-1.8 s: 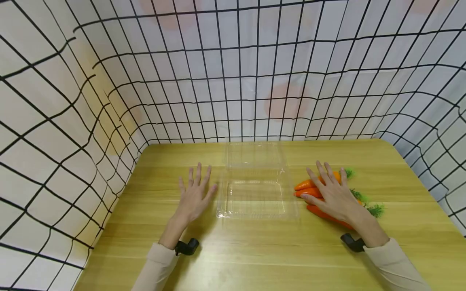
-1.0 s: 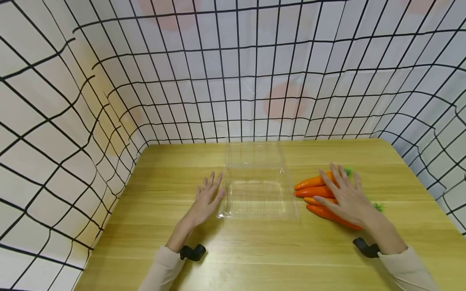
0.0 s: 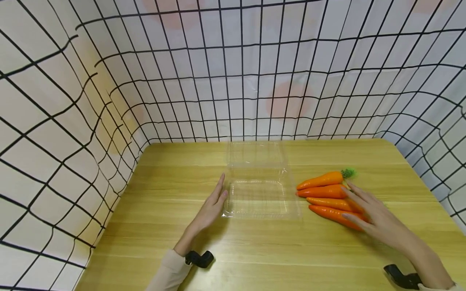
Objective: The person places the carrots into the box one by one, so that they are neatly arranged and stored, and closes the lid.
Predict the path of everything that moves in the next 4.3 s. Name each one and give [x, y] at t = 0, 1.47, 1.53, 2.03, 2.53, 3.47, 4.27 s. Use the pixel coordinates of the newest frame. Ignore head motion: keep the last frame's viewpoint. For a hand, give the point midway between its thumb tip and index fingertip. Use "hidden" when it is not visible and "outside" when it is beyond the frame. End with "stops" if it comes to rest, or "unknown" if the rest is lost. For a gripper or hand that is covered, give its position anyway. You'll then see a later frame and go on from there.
glossy red-orange carrot: [338, 217] [338, 218] [338, 218] [336, 213] [333, 208] hidden [288, 179]
right hand: [340, 197] [343, 220] [343, 220] unknown

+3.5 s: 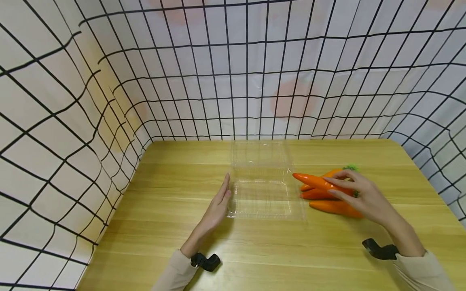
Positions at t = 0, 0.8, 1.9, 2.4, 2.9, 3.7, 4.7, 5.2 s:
glossy red-orange carrot: hidden [292, 180] [270, 179] [265, 179] [263, 179] [261, 181] stops

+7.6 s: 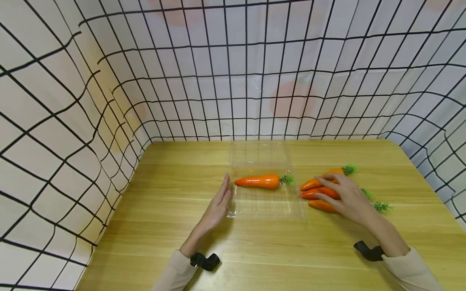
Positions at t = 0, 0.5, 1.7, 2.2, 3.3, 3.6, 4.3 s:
light orange carrot: [340, 207] [340, 207] [340, 206] [340, 207] [336, 199] [332, 193] [300, 184]
right hand: [318, 188] [327, 192] [343, 205] [345, 207] [342, 201] [339, 195] [309, 185]

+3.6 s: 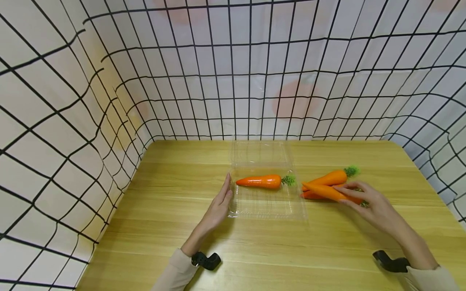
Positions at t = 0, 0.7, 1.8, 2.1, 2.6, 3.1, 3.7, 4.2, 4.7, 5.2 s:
light orange carrot: [334, 194] [303, 185] [275, 186] [271, 188] [267, 190] [265, 191] [261, 193] stops
right hand: [341, 196] [311, 186] [283, 186] [278, 187] [272, 189] [270, 190] [266, 191] stops

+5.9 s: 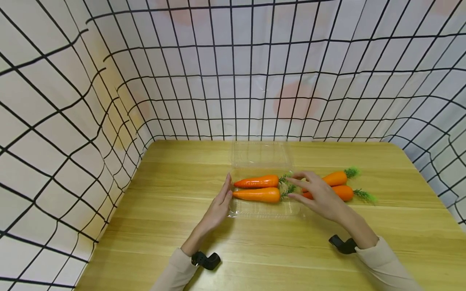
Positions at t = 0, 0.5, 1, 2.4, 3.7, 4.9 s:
right hand: [292, 188] [308, 186] [318, 188] [336, 196] [338, 198] [343, 190]

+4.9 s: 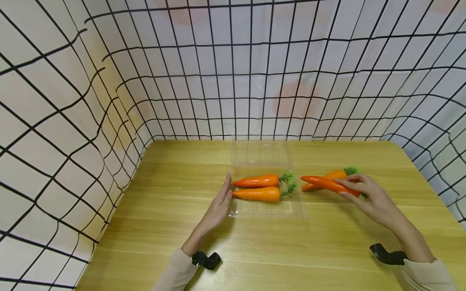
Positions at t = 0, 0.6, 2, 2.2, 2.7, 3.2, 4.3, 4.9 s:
dark orange carrot: [333, 185] [319, 182] [279, 194] [274, 197] [269, 201] [267, 202] [259, 207] [259, 208]
right hand: [342, 189] [328, 185] [288, 193] [283, 196] [276, 199] [273, 201] [264, 205] [263, 204]

